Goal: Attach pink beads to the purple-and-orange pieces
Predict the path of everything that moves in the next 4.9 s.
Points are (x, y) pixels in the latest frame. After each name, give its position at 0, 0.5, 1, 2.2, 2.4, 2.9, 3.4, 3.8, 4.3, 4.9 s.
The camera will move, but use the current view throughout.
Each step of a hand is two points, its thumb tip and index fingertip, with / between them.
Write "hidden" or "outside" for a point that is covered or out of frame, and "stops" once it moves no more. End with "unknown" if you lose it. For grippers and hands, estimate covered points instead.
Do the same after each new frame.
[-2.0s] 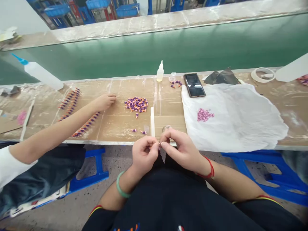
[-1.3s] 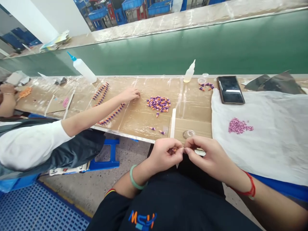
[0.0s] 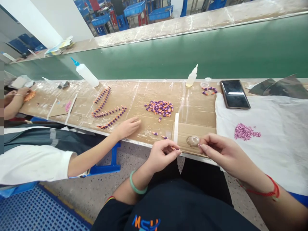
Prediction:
purple-and-orange piece: (179, 151) (171, 147) (164, 141) (156, 142) (156, 144) (159, 145) (160, 142) (161, 141) (160, 142) (181, 153)
left hand: (184, 153)/(179, 152) (177, 151)/(170, 149) (170, 147)/(164, 147) (159, 143)/(156, 143) (159, 144)/(156, 143) (160, 144)/(157, 143) (162, 143)/(158, 141) (163, 142)/(159, 141) (162, 142)/(159, 140) (182, 157)/(177, 152)
right hand: (197, 144)/(204, 153) (205, 144)/(208, 153) unknown

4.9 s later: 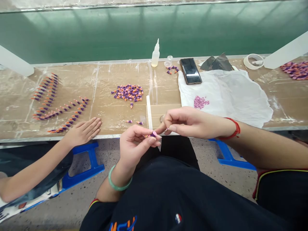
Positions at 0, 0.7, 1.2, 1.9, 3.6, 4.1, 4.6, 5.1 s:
purple-and-orange piece: (154, 134) (162, 139) (162, 137) (161, 136) (124, 120) (129, 122) stops
purple-and-orange piece: (131, 105) (131, 105) (131, 105) (131, 105) (131, 105) (132, 104) (133, 103) (139, 120)
left hand: (155, 138)/(150, 135) (167, 144)/(161, 139) (167, 143)/(162, 139) (168, 139)/(162, 137) (125, 119)/(124, 117) (67, 105)/(76, 112) (91, 102)/(96, 108) (146, 119)/(140, 117)
right hand: (169, 130)/(172, 131) (175, 140)/(178, 144) (173, 139)/(176, 144) (168, 138)/(173, 142) (195, 109)/(194, 108) (195, 109)/(196, 111) (202, 109)/(199, 110) (200, 111)/(199, 112)

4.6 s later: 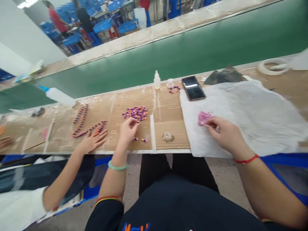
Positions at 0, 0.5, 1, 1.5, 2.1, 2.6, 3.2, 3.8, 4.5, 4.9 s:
purple-and-orange piece: (138, 122) (144, 137) (146, 141) (180, 157) (185, 159) (182, 152) (169, 135) (169, 139) stops
tiny pink bead: hidden hidden hidden (198, 133) (187, 138) (183, 146) (172, 130) (170, 135) stops
left hand: (104, 126)/(108, 129) (144, 137)/(141, 136) (147, 140)/(146, 142) (182, 150)/(184, 138) (191, 154)/(192, 143) (184, 150)/(180, 150) (170, 129)/(167, 135) (172, 134)/(167, 139) stops
right hand: (206, 126)/(204, 126) (206, 126)/(205, 127) (204, 127)/(204, 129) (198, 131)/(197, 134) (191, 140)/(186, 141) (181, 147)/(181, 151) (172, 126)/(168, 128) (171, 134)/(175, 140) (172, 137)/(176, 142) (171, 136)/(175, 138)

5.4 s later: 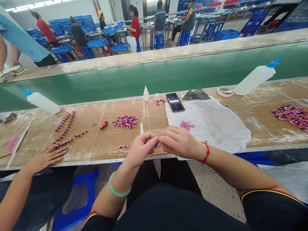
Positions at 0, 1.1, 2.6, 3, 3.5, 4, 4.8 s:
purple-and-orange piece: (157, 145) (146, 142) (145, 147) (147, 148) (148, 148) (148, 146) hidden
tiny pink bead: hidden (158, 139) (150, 146) (150, 148) (151, 149) hidden hidden
left hand: (162, 137)/(156, 144) (148, 140)/(146, 144) (147, 149)/(145, 149) (150, 151)/(147, 151) (150, 151)/(147, 151) (150, 149)/(149, 145) (117, 127)/(118, 128)
right hand: (162, 141)/(161, 146) (159, 139)/(162, 142) (149, 147)/(154, 149) (150, 149)/(154, 152) (153, 150)/(155, 155) (160, 136)/(158, 137) (183, 130)/(183, 134)

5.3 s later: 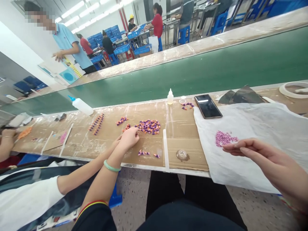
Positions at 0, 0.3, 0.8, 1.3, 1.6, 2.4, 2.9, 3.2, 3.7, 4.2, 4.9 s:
purple-and-orange piece: (138, 130) (145, 138) (165, 160) (171, 167) (172, 167) (180, 173) (204, 166) (202, 165) (199, 167) (174, 171) (169, 168)
tiny pink bead: hidden hidden hidden hidden hidden hidden (210, 165) (208, 166) (204, 166) (187, 151) (182, 149)
left hand: (136, 136)/(140, 134) (146, 140)/(145, 140) (168, 163)/(165, 163) (172, 163)/(169, 169) (174, 164)/(171, 170) (180, 171)/(181, 176) (206, 165)/(208, 171) (206, 167)/(205, 172) (205, 168)/(200, 172) (176, 169)/(173, 171) (171, 169)/(167, 169)
right hand: (237, 145)/(231, 148) (237, 147)/(233, 148) (225, 147)/(223, 148) (227, 149)/(224, 151) (225, 149)/(223, 152) (223, 150)/(220, 152) (213, 162)/(214, 170) (211, 164)/(211, 171) (207, 167)/(212, 172) (188, 153)/(193, 158) (183, 152)/(189, 156)

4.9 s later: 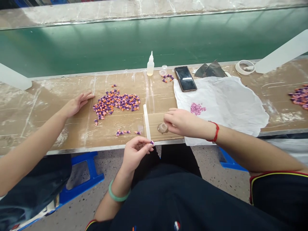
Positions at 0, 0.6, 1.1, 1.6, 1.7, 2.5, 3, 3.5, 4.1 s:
purple-and-orange piece: (152, 143) (159, 139) (163, 141) (165, 139) (165, 138) (109, 133) (122, 133) stops
purple-and-orange piece: (96, 122) (96, 122) (96, 122) (96, 122) (96, 122) (96, 122) (98, 123) (97, 122) (166, 138)
tiny pink bead: (165, 123) (165, 139) (168, 141) (170, 139) (169, 139) hidden hidden hidden hidden
left hand: (156, 144)/(151, 145) (161, 144)/(158, 140) (166, 145)/(164, 141) (167, 142)/(167, 139) (167, 141)/(167, 139) (110, 134)/(108, 134) (99, 126)/(97, 125) (98, 122)/(95, 124) (159, 141)/(155, 143)
right hand: (166, 125)/(171, 128) (162, 140)/(168, 141) (169, 142)/(174, 145) (172, 139)/(176, 144) (172, 139)/(176, 144) (185, 125)/(182, 127) (188, 124)/(186, 126) (198, 119)/(196, 120) (197, 118)/(195, 119)

